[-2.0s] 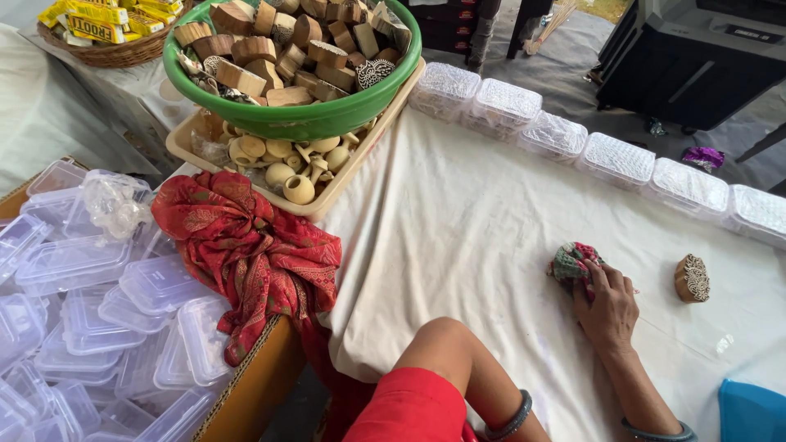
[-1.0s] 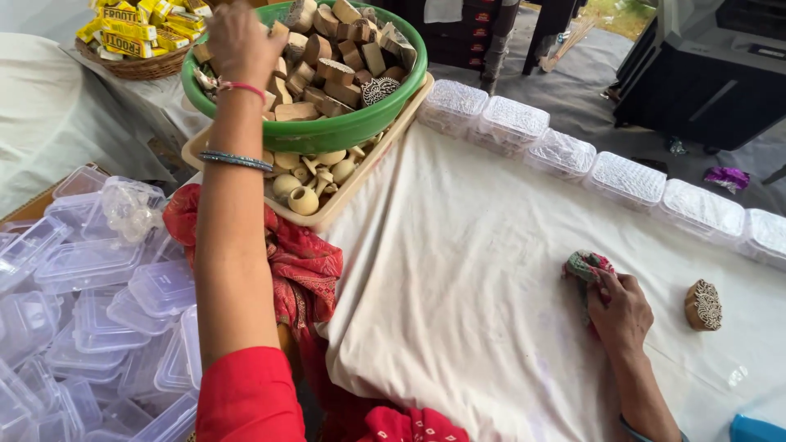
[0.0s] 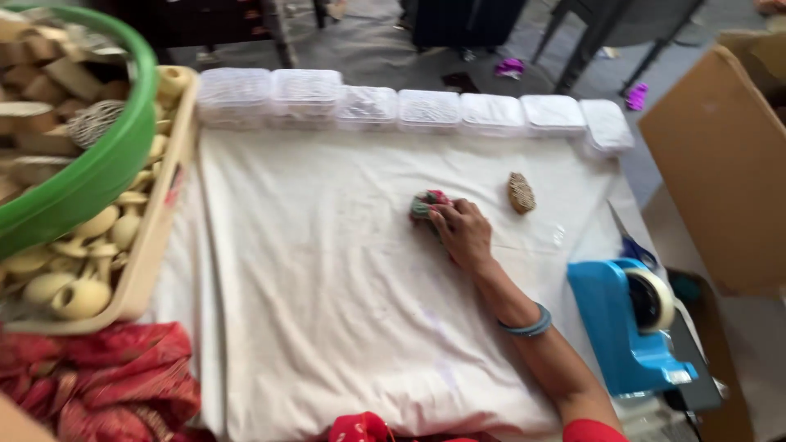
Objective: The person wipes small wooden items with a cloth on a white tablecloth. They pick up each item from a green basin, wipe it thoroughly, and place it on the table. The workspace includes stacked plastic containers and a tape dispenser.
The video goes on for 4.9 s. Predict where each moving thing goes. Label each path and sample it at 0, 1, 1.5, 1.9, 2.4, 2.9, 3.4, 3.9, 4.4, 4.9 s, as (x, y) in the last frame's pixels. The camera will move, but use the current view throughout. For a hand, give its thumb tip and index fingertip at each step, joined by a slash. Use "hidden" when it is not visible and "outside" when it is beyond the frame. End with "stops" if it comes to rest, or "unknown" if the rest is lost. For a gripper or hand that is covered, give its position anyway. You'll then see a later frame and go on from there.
green and red wiping cloth: (429, 206) (441, 209) (450, 213) (450, 210) (448, 212) (450, 210) (447, 211) (440, 213) (431, 205) (438, 205)
round carved wooden stamp: hidden hidden hidden hidden hidden outside outside outside (293, 141) (396, 212)
leaf-pattern wooden stamp: hidden (11, 145) (35, 175) stops
left hand: (95, 116)/(38, 86) (55, 175)/outside outside outside outside outside outside outside (292, 124)/(288, 111) (399, 193)/(401, 193)
right hand: (431, 215)/(436, 207) (447, 222)/(453, 199) (454, 222)/(460, 201) (453, 220)/(461, 199) (453, 220)/(460, 200) (454, 220)/(461, 199) (451, 221)/(458, 197) (441, 227)/(452, 193) (431, 232)/(425, 213) (430, 230)/(434, 207)

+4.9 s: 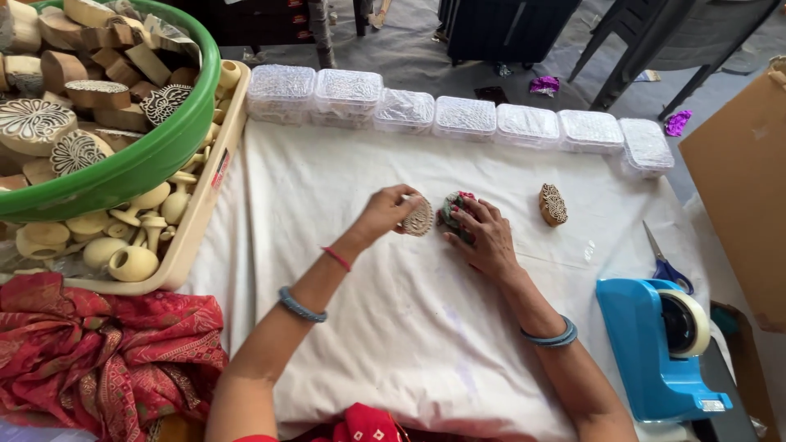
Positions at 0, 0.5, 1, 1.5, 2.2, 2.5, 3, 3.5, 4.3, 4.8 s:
green and red wiping cloth: (457, 211) (488, 211) (450, 220) (445, 240) (447, 228) (444, 225) (450, 223) (479, 221) (443, 238) (457, 244)
round carved wooden stamp: (415, 216) (446, 220) (444, 222) (445, 220) (441, 224) (440, 219) (444, 220) (449, 224) stops
left hand: (419, 197)/(420, 198) (447, 217)/(448, 195) (454, 244)/(446, 185) (441, 242)/(442, 184) (441, 246)/(440, 182) (432, 243)/(439, 181) (445, 248)/(442, 184) (452, 251)/(445, 183) (438, 236)/(446, 181) (440, 246)/(446, 182)
right hand: (448, 236)/(453, 213) (495, 201)/(499, 202) (458, 228)/(455, 205) (452, 256)/(444, 235) (457, 234)/(450, 217) (459, 243)/(450, 224) (462, 238)/(457, 217) (480, 228)/(480, 207) (460, 257)/(445, 237) (469, 255)/(456, 237)

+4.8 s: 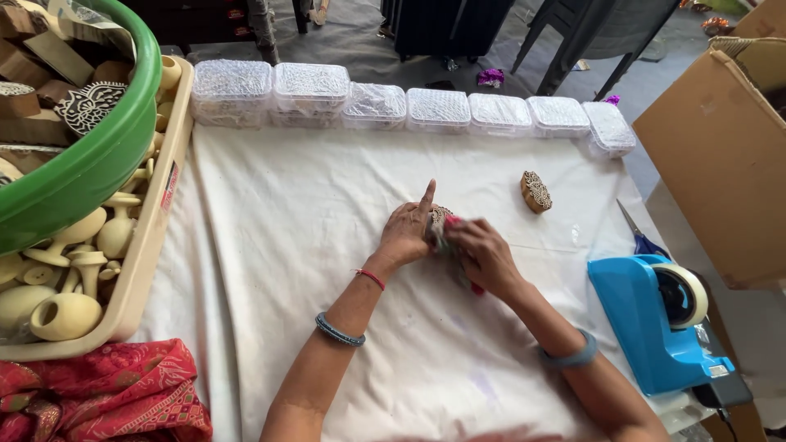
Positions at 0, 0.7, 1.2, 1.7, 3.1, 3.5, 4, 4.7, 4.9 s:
green and red wiping cloth: (450, 241) (446, 239) (439, 232) (485, 231) (470, 241) (464, 240) (444, 238) (440, 237) (466, 232)
round carved wooden stamp: (438, 221) (435, 221) (430, 224) (440, 212) (447, 237) (439, 232) (440, 220) (435, 220) (442, 233)
left hand: (428, 245)/(429, 179) (436, 250)/(428, 181) (438, 250)/(428, 183) (452, 225)/(440, 191) (433, 203)/(454, 207) (408, 198)/(435, 210) (431, 203)/(450, 217) (422, 204)/(440, 215) (436, 209)/(450, 220)
right hand: (463, 251)/(448, 234) (454, 243)/(440, 227) (449, 239)/(438, 225) (491, 224)/(491, 209) (472, 226)/(464, 212) (457, 237)/(462, 216) (453, 254)/(444, 233) (453, 255)/(441, 237) (469, 234)/(465, 214)

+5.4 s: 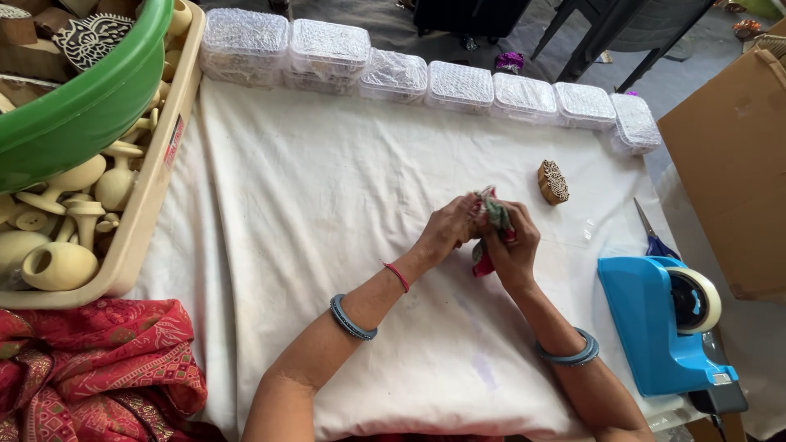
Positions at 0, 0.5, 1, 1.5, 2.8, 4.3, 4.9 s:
green and red wiping cloth: (491, 221) (469, 219) (488, 229) (474, 226) (478, 232) (487, 222) (492, 219)
round carved wooden stamp: (475, 215) (459, 209) (467, 217) (461, 211) (464, 216) (472, 212) (474, 210)
left hand: (467, 193)/(479, 215) (451, 189)/(462, 214) (455, 190)/(476, 221) (453, 182)/(475, 213) (458, 196)/(452, 172) (470, 227)/(475, 195) (479, 225)/(480, 190)
right hand: (484, 223)/(489, 202) (470, 232)/(471, 210) (489, 213)/(482, 211) (482, 232)/(476, 208) (480, 223)/(477, 205) (481, 223)/(494, 199) (490, 216)/(495, 195)

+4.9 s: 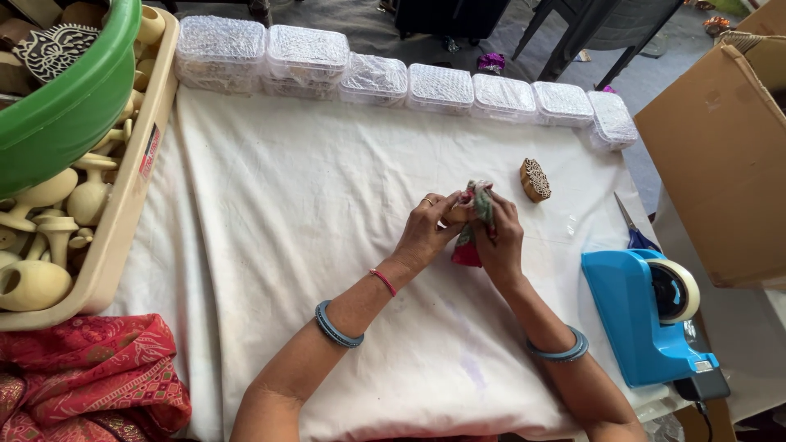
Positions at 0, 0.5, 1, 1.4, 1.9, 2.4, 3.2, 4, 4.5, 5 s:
green and red wiping cloth: (476, 219) (475, 221) (468, 220) (465, 220) (486, 225) (486, 220) (480, 218) (493, 220) (498, 210) (517, 202)
round carved wooden stamp: (458, 210) (453, 209) (454, 209) (450, 208) (463, 202) (465, 196) (456, 209) (447, 202) (461, 200) (473, 204)
left hand: (464, 225)/(463, 190) (462, 224)/(457, 192) (455, 222)/(453, 197) (451, 222)/(451, 194) (445, 201)/(444, 183) (457, 205)/(459, 190) (452, 212)/(448, 190) (458, 221)/(429, 178) (471, 222)/(446, 162) (485, 224)/(463, 165)
right hand: (474, 215)/(478, 195) (473, 214)/(473, 196) (468, 220)/(470, 197) (458, 224)/(466, 199) (475, 214)/(479, 194) (480, 210)/(484, 198) (486, 209)/(491, 188) (485, 221)/(485, 202) (491, 208)/(501, 186) (512, 193)/(522, 179)

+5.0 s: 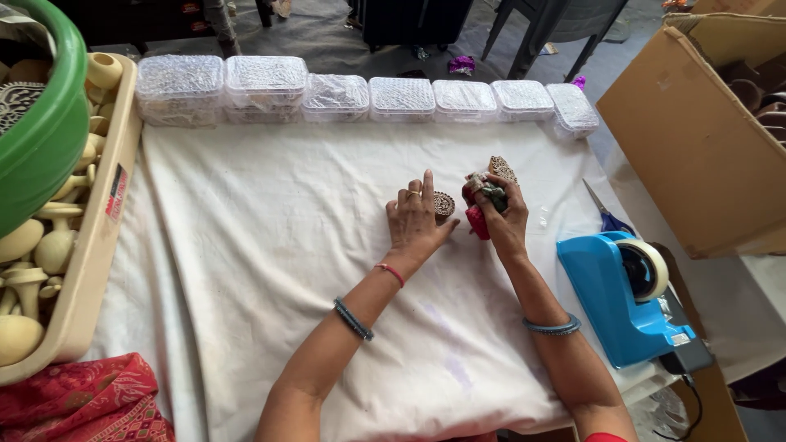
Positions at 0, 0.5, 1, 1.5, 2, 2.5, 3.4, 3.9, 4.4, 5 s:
green and red wiping cloth: (483, 200) (484, 197) (435, 209) (435, 218) (446, 232) (435, 225) (434, 206) (443, 218) (446, 230) (442, 230)
left hand: (456, 225)/(426, 170) (437, 238)/(425, 171) (430, 227)/(426, 184) stops
right hand: (476, 192)/(485, 177) (476, 194)/(487, 175) (441, 208)/(430, 188) (446, 226)/(432, 204) (447, 233)/(434, 212) (443, 236)/(428, 212) (441, 207)/(432, 189) (447, 224)/(434, 202) (449, 234)/(436, 215) (446, 237)/(433, 216)

